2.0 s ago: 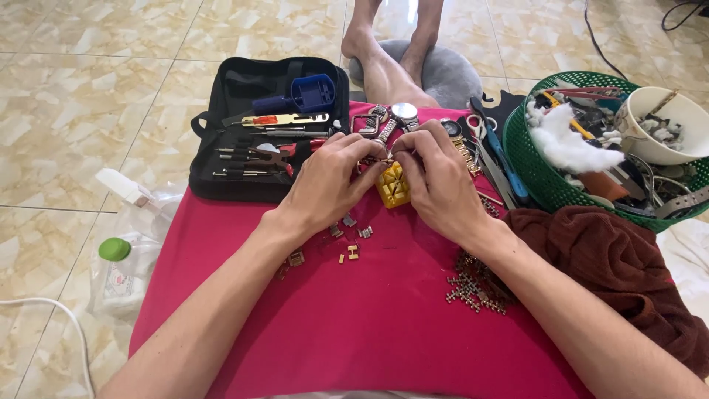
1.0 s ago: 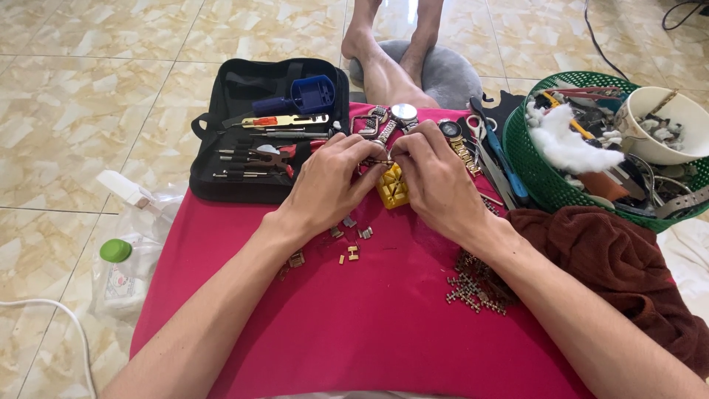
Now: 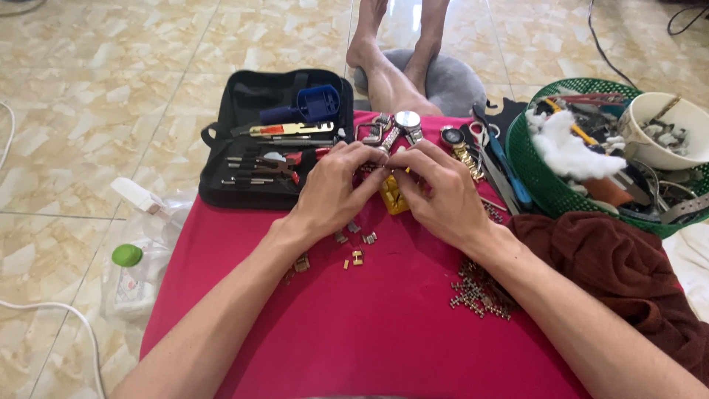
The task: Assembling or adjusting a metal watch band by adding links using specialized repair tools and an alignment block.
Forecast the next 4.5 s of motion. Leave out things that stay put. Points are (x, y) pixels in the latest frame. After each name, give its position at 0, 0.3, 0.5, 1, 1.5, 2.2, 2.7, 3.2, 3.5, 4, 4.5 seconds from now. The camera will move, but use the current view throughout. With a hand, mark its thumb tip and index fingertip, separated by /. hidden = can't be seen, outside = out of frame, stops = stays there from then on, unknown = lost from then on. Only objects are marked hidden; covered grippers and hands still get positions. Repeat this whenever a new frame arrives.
small watchmaker's hammer: (490, 203) (490, 203) (490, 203) (490, 203) (490, 203) (490, 203) (416, 169) (423, 161) (424, 156) (427, 156) (421, 162)
right hand: (395, 170)/(388, 163) (399, 176)/(389, 164) (398, 178)/(388, 163) (398, 178)/(388, 166) (400, 181)/(389, 167) (396, 208)/(382, 147) (423, 163)/(424, 152) (436, 168)/(432, 159) (437, 162)/(435, 155) (438, 167)/(431, 158) (431, 168)/(421, 160)

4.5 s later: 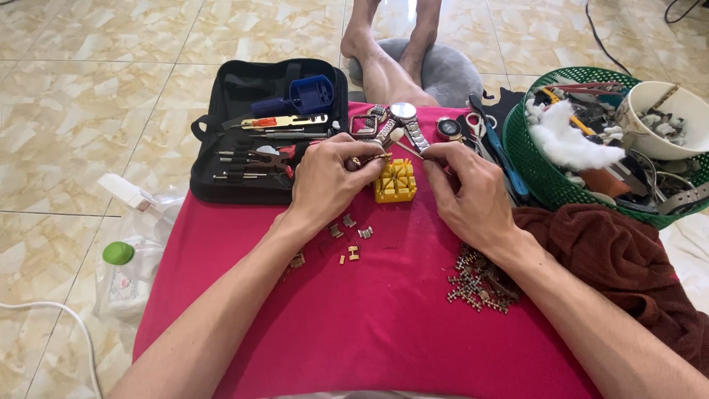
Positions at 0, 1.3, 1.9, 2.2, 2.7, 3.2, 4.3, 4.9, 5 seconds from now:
gold metal watch band: (368, 158) (370, 160) (371, 160) (370, 161) (368, 159) (376, 148) (363, 135) (367, 146) (366, 146)
small watchmaker's hammer: (419, 155) (422, 152) (425, 150) (418, 158) (420, 153) (419, 166) (419, 169) (426, 169) (433, 178)
left hand: (381, 163)/(383, 149) (385, 165)/(385, 152) (383, 165)/(385, 153) (383, 166)/(385, 153) (382, 163)/(382, 151) (375, 152)/(378, 144) (356, 137)/(367, 132) (349, 153)/(372, 134) (347, 154)/(373, 135)
right hand: (429, 162)/(418, 153) (433, 156)/(424, 150) (437, 155)/(430, 151) (428, 161)/(422, 157) (433, 158)/(423, 151) (428, 167)/(421, 164) (419, 175)/(418, 167) (423, 165)/(414, 157) (402, 186)/(398, 160)

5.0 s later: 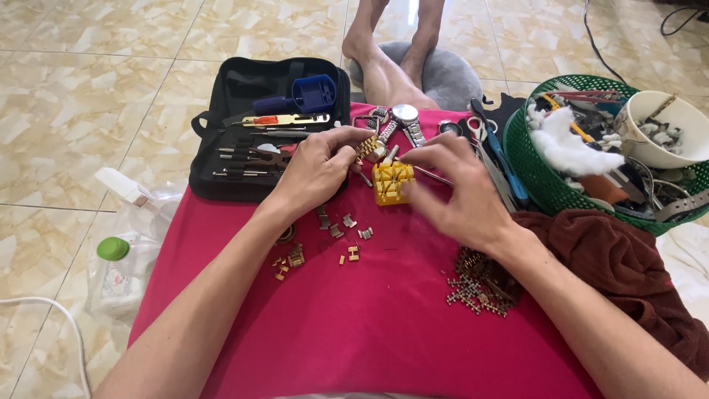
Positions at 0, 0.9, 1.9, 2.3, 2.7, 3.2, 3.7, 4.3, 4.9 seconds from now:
gold metal watch band: (366, 146) (359, 149) (358, 148) (358, 148) (358, 148) (359, 148) (354, 152) (361, 165) (369, 161)
gold H-shaped link: (353, 254) hidden hidden hidden hidden (351, 236) stops
small gold center link: (277, 262) (277, 262) (277, 262) (277, 262) (317, 232) (364, 198) (408, 165) (397, 163) (404, 158)
left hand: (346, 153)/(373, 135) (361, 151)/(369, 146) (358, 146)/(366, 139) (360, 146)/(366, 140) (359, 147)/(367, 142) (361, 148)/(367, 143) (370, 159)/(373, 149) (379, 169)/(384, 157) (385, 165)/(391, 152)
right hand: (402, 187)/(398, 161) (341, 253)/(346, 244) (331, 249)/(337, 247) (290, 272)/(287, 257) (317, 265)/(320, 252) (360, 221)/(354, 217) (415, 170)/(406, 159) (410, 169)/(400, 159) (409, 165)/(407, 152)

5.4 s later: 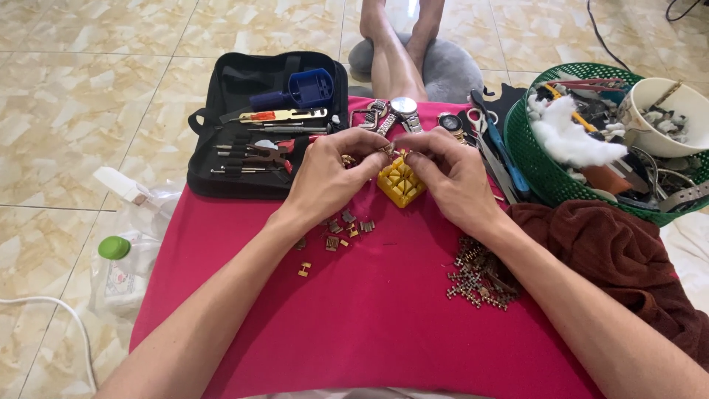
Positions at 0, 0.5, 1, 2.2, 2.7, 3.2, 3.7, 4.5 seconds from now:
gold metal watch band: (368, 155) (375, 150) (376, 151) (361, 177) (355, 163) (356, 156) (373, 144) (367, 157)
left hand: (384, 160)/(392, 143) (358, 162)/(382, 134) (353, 167)/(381, 135) (350, 184)/(363, 180) (354, 172)/(358, 162) (358, 160)/(360, 156) (372, 142)/(370, 130) (366, 138)/(366, 134)
right hand: (408, 158)/(393, 139) (408, 159)/(399, 141) (409, 158)/(399, 142) (407, 161)/(396, 147) (405, 166)/(396, 151) (415, 156)/(410, 138) (410, 146)/(397, 139) (379, 159)/(375, 153)

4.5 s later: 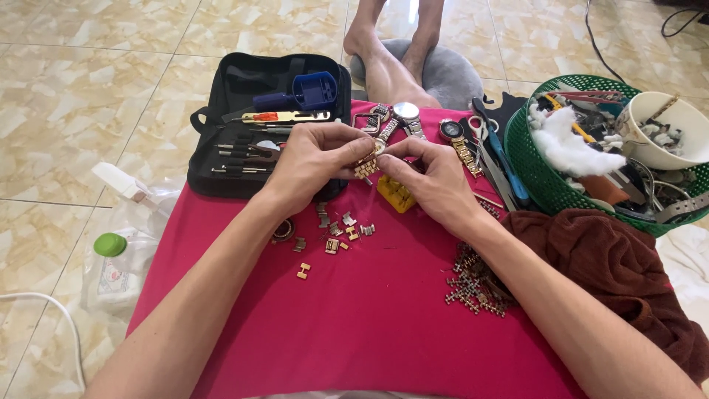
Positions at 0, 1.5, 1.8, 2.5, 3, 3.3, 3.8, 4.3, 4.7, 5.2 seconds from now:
gold metal watch band: (369, 162) (375, 161) (371, 162) (374, 154) (369, 158) (354, 171) stops
left hand: (368, 143)/(368, 139) (372, 154)/(374, 137) (374, 164)/(376, 143) (380, 163)/(382, 148) (373, 165)/(379, 153) (364, 160)/(369, 152) stops
right hand: (380, 164)/(376, 158) (392, 150)/(379, 159) (396, 149)/(391, 145) (387, 162)/(385, 143) (384, 168)/(378, 150) (372, 196)/(364, 190) (346, 237)/(349, 228) (327, 242)/(329, 234) (332, 239)/(342, 228) (343, 241)/(349, 232)

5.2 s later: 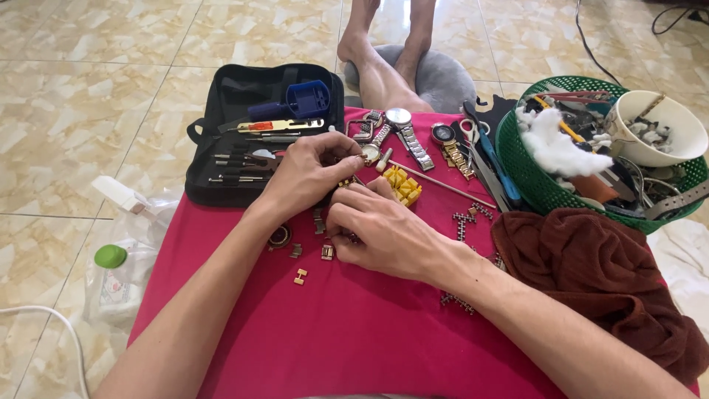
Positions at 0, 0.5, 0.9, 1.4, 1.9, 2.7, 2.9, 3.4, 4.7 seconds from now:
gold metal watch band: (349, 174) (351, 177) (355, 176) (367, 168) stops
left hand: (358, 166)/(359, 157) (362, 170)/(363, 158) (369, 167)/(370, 158) (377, 178)/(381, 168) stops
right hand: (338, 243)/(344, 233) (389, 181)/(392, 173) (390, 175)/(392, 172) (393, 172)/(393, 168) (397, 161)/(395, 163) (392, 163)/(390, 165) (396, 162)/(394, 165) (398, 162)/(397, 164) (396, 176)/(387, 165)

